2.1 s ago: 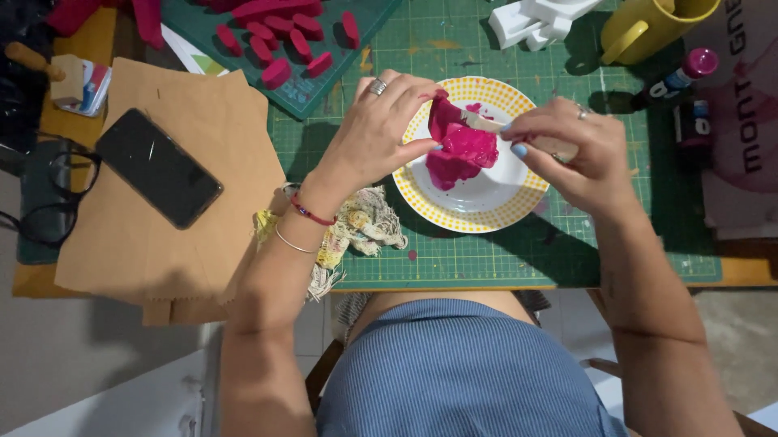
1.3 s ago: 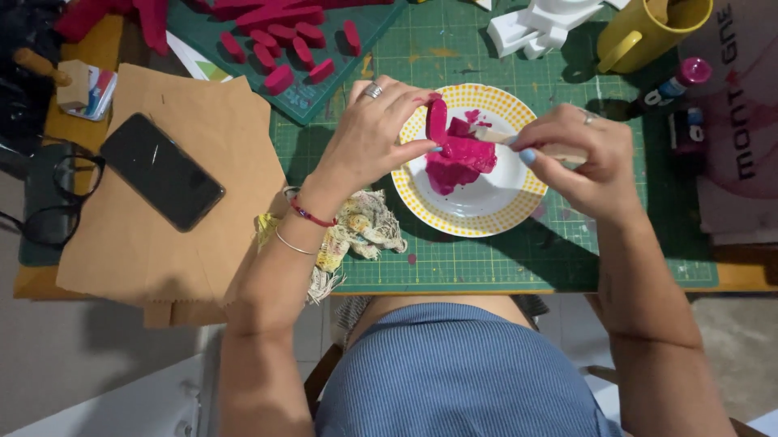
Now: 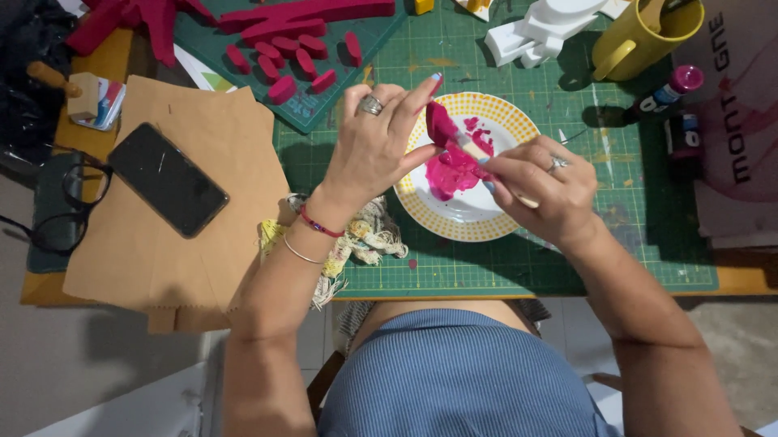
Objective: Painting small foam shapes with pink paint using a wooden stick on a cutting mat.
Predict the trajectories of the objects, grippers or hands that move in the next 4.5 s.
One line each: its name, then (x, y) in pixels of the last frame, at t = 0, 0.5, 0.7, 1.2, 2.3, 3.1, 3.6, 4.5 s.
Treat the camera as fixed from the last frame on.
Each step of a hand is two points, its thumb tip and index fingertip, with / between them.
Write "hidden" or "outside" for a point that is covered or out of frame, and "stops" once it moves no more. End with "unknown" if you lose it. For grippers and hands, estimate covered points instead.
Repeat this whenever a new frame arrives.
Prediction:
wooden-handled paintbrush: (479, 155) (488, 168) (511, 151) (531, 136) (540, 130) (520, 145) (526, 140) (539, 130)
left hand: (440, 151)/(431, 82) (438, 148)/(428, 80) (439, 144)/(429, 88) (435, 145)/(429, 93) (440, 155)/(442, 108) (436, 149)/(428, 99) stops
right hand: (492, 176)/(487, 164) (501, 175)/(494, 172) (528, 163)/(519, 161) (552, 142)/(540, 144) (568, 128)/(559, 128) (532, 152)/(528, 146) (540, 142)/(534, 141) (560, 130)/(553, 129)

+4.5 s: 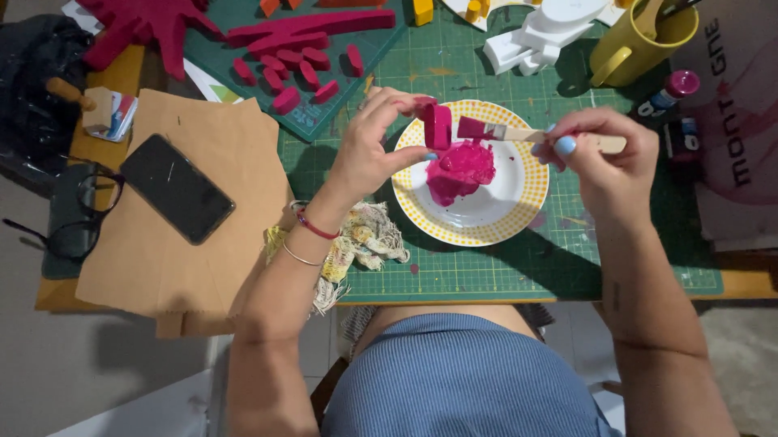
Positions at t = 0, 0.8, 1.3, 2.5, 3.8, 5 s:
wooden-handled paintbrush: (537, 136) (517, 145) (503, 139) (501, 143) (529, 139) (485, 158)
pink oval foam piece: (438, 127) (428, 119) (428, 118) (424, 117) (431, 113) (425, 113)
left hand: (436, 154)/(426, 108) (435, 142)/(419, 109) (430, 139)/(419, 109) (429, 132)/(417, 114) (426, 136)/(410, 120) (421, 131)/(403, 124)
right hand: (558, 136)/(551, 135) (525, 151)/(520, 143) (516, 163)/(511, 146) (514, 159)/(508, 149) (542, 150)/(535, 143) (505, 178)/(495, 172)

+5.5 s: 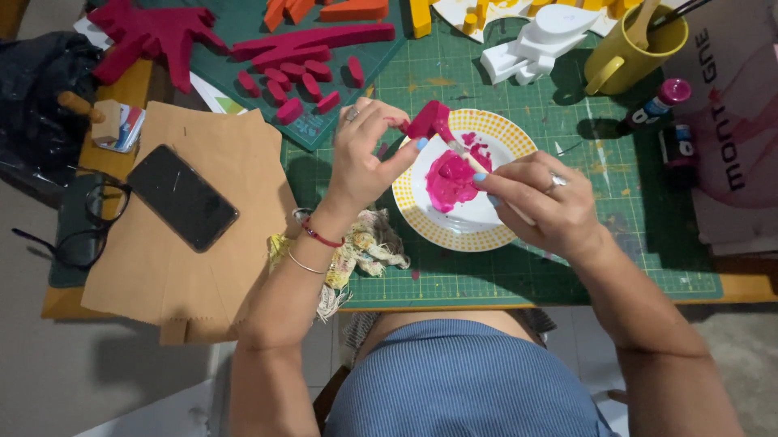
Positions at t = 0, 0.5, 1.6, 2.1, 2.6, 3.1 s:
wooden-handled paintbrush: (479, 169) (516, 120) (482, 128) (513, 119) (480, 157) (470, 162)
pink oval foam piece: (427, 120) (438, 129) (463, 157) (443, 122) (432, 115) (433, 115)
left hand: (421, 138)/(405, 133) (431, 148)/(414, 140) (452, 171)/(442, 146) (435, 139)/(429, 125) (427, 129)/(423, 121) (428, 128)/(424, 121)
right hand: (497, 187)/(485, 184) (518, 141)/(508, 128) (482, 164)/(485, 151) (512, 151)/(509, 136) (486, 187)/(481, 176) (476, 190)/(472, 180)

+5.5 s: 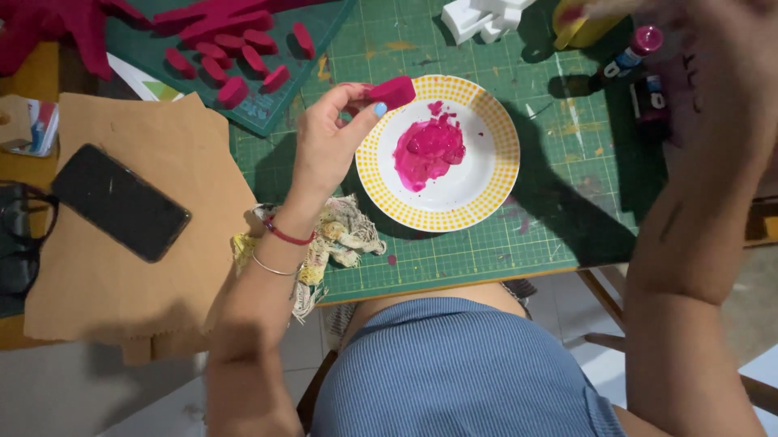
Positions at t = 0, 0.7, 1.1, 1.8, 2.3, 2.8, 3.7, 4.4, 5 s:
wooden-handled paintbrush: (608, 7) (481, 119) (481, 134) (484, 129) (424, 147) (421, 149) (414, 155) (416, 151) (436, 140)
left hand: (381, 107)/(380, 94) (379, 111)/(383, 93) (377, 113)/(379, 95) (378, 107)/(379, 96) (390, 107)/(386, 97) (389, 106)/(386, 90) (382, 102)/(388, 96) (373, 95)/(381, 94) (362, 92)/(371, 92)
right hand: (645, 3)/(656, 21) (481, 100)/(487, 101) (486, 137)/(477, 132) (482, 137)/(484, 131) (423, 170)/(431, 171) (418, 171)/(425, 170) (413, 174)/(422, 177) (415, 178)/(420, 176) (441, 166)/(439, 159)

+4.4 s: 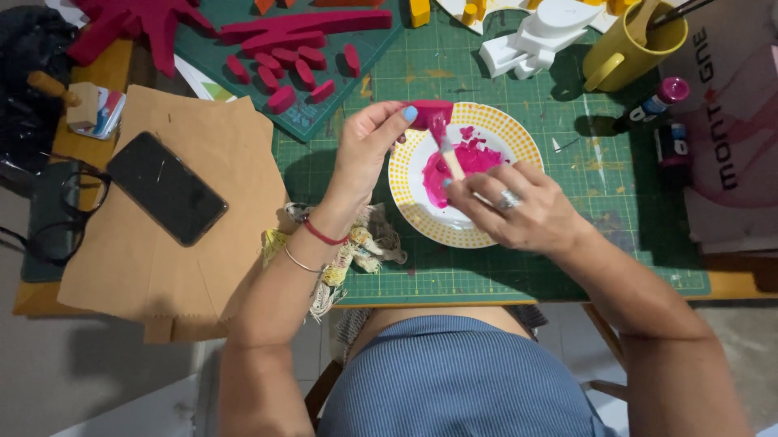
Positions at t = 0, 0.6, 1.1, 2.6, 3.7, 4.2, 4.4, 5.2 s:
wooden-handled paintbrush: (455, 166) (475, 158) (452, 174) (486, 170) (542, 136) (525, 144) (499, 157) (500, 159)
pink oval foam piece: (430, 114) (428, 111) (424, 108) (431, 106) (438, 116) (448, 117) (448, 119) (299, 96)
left hand: (419, 112)/(424, 113) (408, 109)/(415, 110) (409, 109)/(416, 110) (424, 122)/(414, 106) (430, 127)/(426, 111) (431, 130)/(431, 116) (434, 130)/(434, 117) (287, 101)/(281, 90)
right hand: (451, 190)/(455, 190) (477, 182)/(475, 175) (452, 193)/(455, 193) (498, 185)/(488, 181) (560, 135)/(545, 139) (533, 152)/(524, 147) (505, 171)/(497, 163) (518, 163)/(509, 163)

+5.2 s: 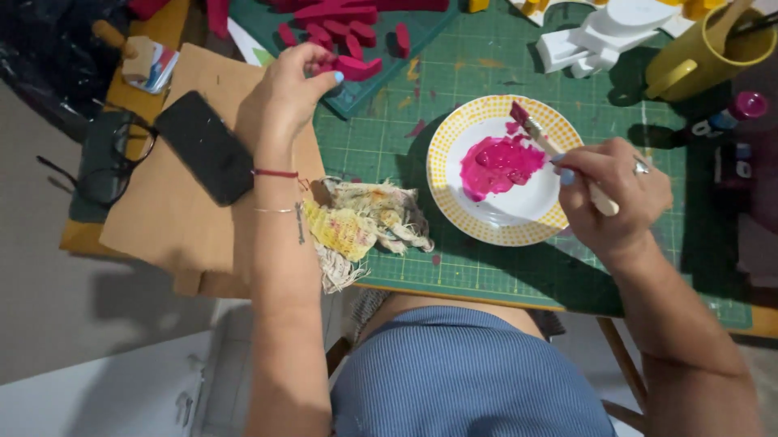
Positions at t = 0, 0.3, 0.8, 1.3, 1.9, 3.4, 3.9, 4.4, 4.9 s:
wooden-handled paintbrush: (557, 155) (559, 153) (560, 154) (559, 153) (558, 151) (566, 123) (568, 125) (527, 143) (505, 147)
pink oval foam piece: (353, 69) (341, 89) (338, 93) (339, 92) hidden (345, 91) stops
pink oval foam piece: (371, 68) (371, 68) (371, 68) (371, 68) (371, 68) (482, 109) (479, 99) (483, 93) (487, 92)
left hand: (339, 74)/(334, 62) (331, 90)/(328, 87) (327, 102)/(326, 89) (330, 102)/(327, 92) (362, 68)/(352, 58) (470, 111)/(471, 95) (464, 104)/(465, 89) (475, 108)/(469, 88) (476, 107)/(468, 78)
right hand: (576, 162)/(566, 161) (578, 158)/(568, 158) (580, 156)/(568, 159) (577, 157)/(566, 158) (578, 155)/(566, 156) (587, 125)/(575, 119) (580, 126)/(571, 121) (536, 155)/(525, 148) (509, 166)/(503, 163)

